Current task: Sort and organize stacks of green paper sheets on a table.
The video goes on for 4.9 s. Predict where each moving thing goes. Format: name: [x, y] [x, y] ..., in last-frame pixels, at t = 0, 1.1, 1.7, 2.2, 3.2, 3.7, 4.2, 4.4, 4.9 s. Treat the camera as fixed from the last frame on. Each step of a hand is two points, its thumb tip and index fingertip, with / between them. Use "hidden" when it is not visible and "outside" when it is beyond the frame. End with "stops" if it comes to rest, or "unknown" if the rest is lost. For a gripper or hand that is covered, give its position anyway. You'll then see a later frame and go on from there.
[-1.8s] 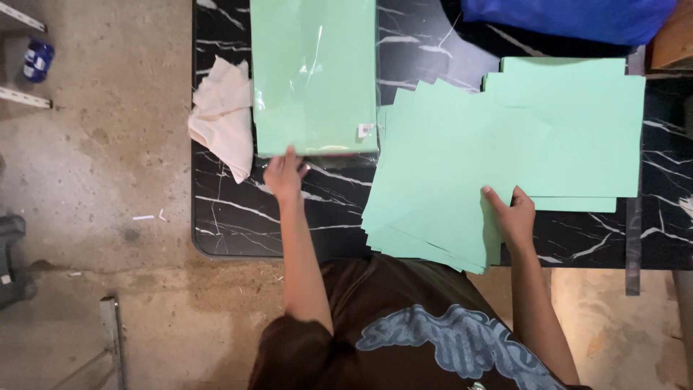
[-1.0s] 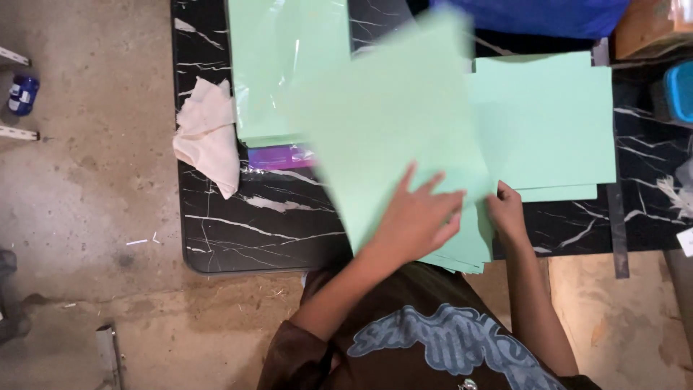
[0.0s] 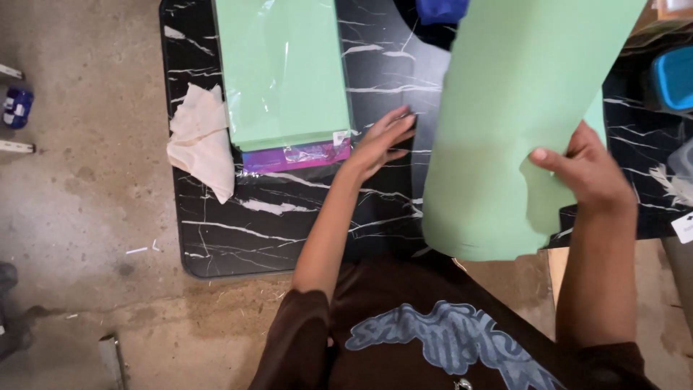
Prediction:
loose stack of green paper sheets: [514, 119] [451, 74] [436, 115] [434, 106] [451, 92] [440, 83] [455, 107] [441, 132] [448, 134]
left hand: [409, 119]/[407, 107] [367, 111]/[362, 97] [367, 98]/[341, 56] [377, 89]/[354, 48] [387, 130]/[383, 121] [374, 101]/[359, 82] [390, 134]/[383, 125] [376, 138]/[361, 115] [396, 144]/[376, 105]
right hand: [533, 154]/[531, 113] [464, 116]/[468, 124] [500, 132]/[510, 88] [465, 100]/[476, 79] [421, 153]/[430, 145] [443, 140]/[460, 129] [438, 141]/[450, 130] [446, 152]/[457, 139] [471, 150]/[493, 120]

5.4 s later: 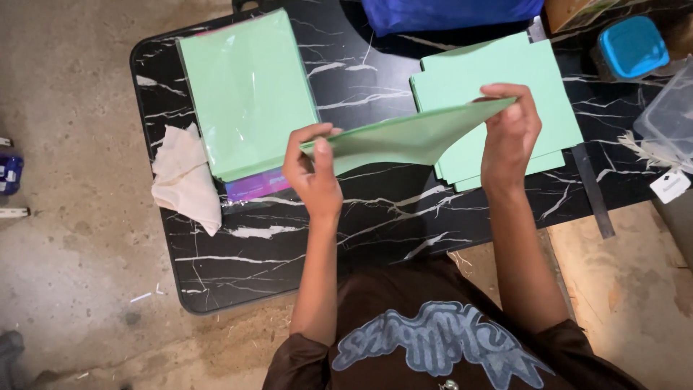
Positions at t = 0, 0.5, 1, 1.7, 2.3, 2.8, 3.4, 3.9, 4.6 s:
loose stack of green paper sheets: [406, 139] [404, 141] [404, 130] [322, 138] [329, 138] [328, 159] [327, 151] [349, 132] [357, 136]
left hand: [326, 138]/[327, 128] [312, 133]/[318, 121] [345, 142]/[340, 128] [272, 155]/[259, 157] [285, 157]/[272, 156] [286, 171]/[273, 165] [277, 170]/[262, 167] [300, 145]/[290, 144] [304, 138]/[289, 134]
right hand: [510, 107]/[487, 97] [510, 98]/[503, 76] [495, 101]/[476, 98] [446, 188]/[439, 143] [441, 185]/[430, 143] [404, 99]/[409, 74] [412, 57]/[426, 39] [434, 56]/[447, 37] [499, 58]/[512, 30]

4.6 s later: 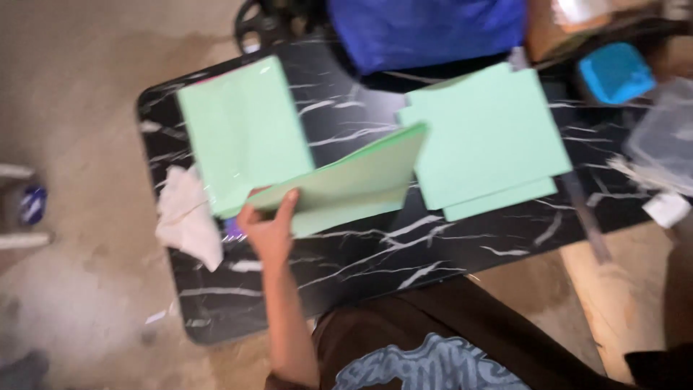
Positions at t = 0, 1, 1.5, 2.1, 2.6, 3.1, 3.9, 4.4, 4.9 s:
loose stack of green paper sheets: [346, 186] [372, 183] [367, 201] [367, 206] [354, 199] [363, 206] [377, 217] [417, 217] [415, 225]
left hand: [294, 192]/[279, 187] [320, 207]/[316, 203] [300, 221]/[310, 211] [295, 213]/[310, 211] [249, 208]/[270, 220] [328, 205]/[308, 192] [337, 227]/[328, 218] [365, 239]/[360, 229] [365, 248]/[361, 244]
right hand: [483, 109]/[494, 80] [431, 115]/[431, 136] [453, 145]/[438, 151] [475, 125]/[442, 134] [439, 161]/[409, 150] [396, 199]/[397, 192] [414, 223]/[427, 205] [434, 220]/[448, 207] [431, 230]/[439, 221]

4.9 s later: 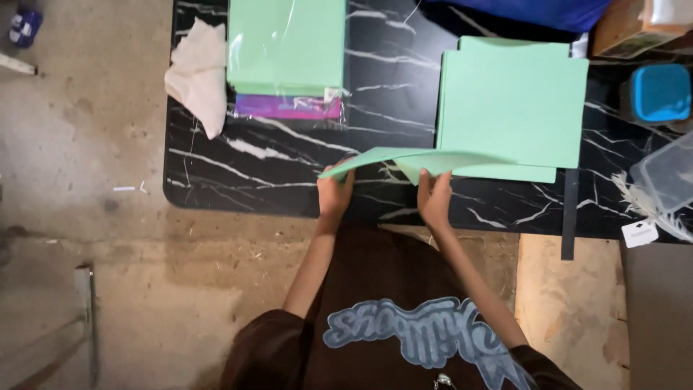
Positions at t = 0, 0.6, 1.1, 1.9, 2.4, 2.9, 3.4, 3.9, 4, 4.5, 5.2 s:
loose stack of green paper sheets: [409, 161] [386, 142] [383, 156] [369, 130] [357, 122] [359, 119] [357, 104] [355, 104] [355, 107] [353, 108] [351, 101]
left hand: [353, 169]/[351, 163] [341, 198]/[342, 192] [337, 147]/[325, 124] [322, 117]/[323, 98] [313, 75]/[318, 81] [341, 82]/[331, 75] [326, 71]/[330, 65] [333, 76]/[347, 51] [336, 80]/[348, 53] [342, 90]/[336, 84] [335, 72]/[330, 53]
right hand: [423, 171]/[433, 166] [423, 194]/[421, 180] [413, 213]/[420, 207] [365, 73]/[375, 65] [384, 102]/[369, 90] [376, 95]/[378, 88] [375, 84]/[373, 75] [365, 81]/[368, 74] [373, 80]/[367, 74] [383, 84]/[372, 68] [358, 74]/[360, 57]

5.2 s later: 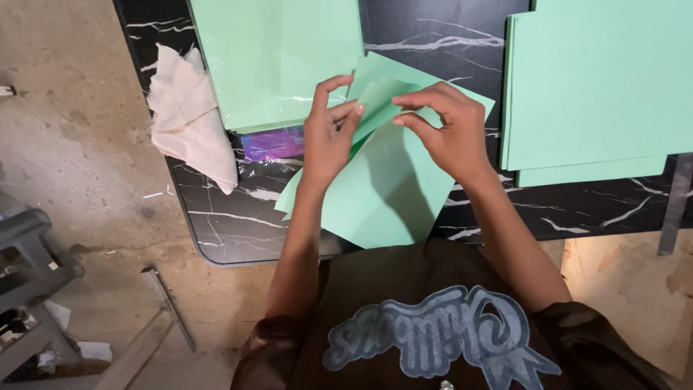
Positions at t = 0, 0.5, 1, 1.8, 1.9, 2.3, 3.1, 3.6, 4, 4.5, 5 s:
left hand: [361, 106]/[352, 76] [366, 111]/[366, 106] [365, 122]/[361, 73] [375, 76]/[371, 72] [380, 81]/[381, 73] [389, 126]/[385, 113] [371, 93]/[358, 70] [368, 110]/[353, 47] [371, 101]/[349, 56] [354, 104]/[344, 67] [375, 103]/[349, 58]
right hand: [395, 120]/[397, 100] [402, 113]/[393, 103] [401, 125]/[413, 78] [401, 142]/[401, 132] [405, 130]/[405, 120] [415, 131]/[407, 126] [411, 131]/[416, 119] [387, 114]/[392, 97] [405, 137]/[404, 129] [394, 115]/[398, 106] [415, 139]/[399, 122]

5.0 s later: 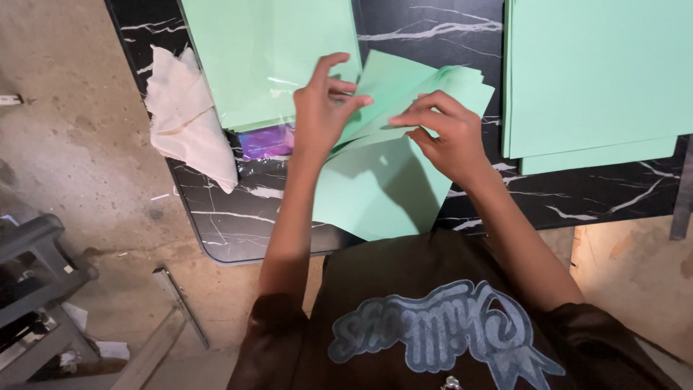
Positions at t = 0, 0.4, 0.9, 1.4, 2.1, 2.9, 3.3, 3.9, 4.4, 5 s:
left hand: [370, 98]/[342, 55] [351, 88]/[332, 49] [362, 92]/[344, 51] [358, 95]/[341, 47] [365, 91]/[336, 47] [366, 102]/[347, 48] [369, 85]/[360, 34] [374, 109]/[354, 47] [373, 92]/[356, 29] [376, 95]/[363, 34]
right hand: [410, 132]/[393, 115] [413, 118]/[399, 105] [410, 107]/[393, 105] [414, 115]/[400, 99] [424, 128]/[400, 122] [409, 107]/[388, 101] [411, 116]/[408, 82] [407, 102]/[404, 92] [426, 131]/[424, 120] [420, 122]/[418, 114]

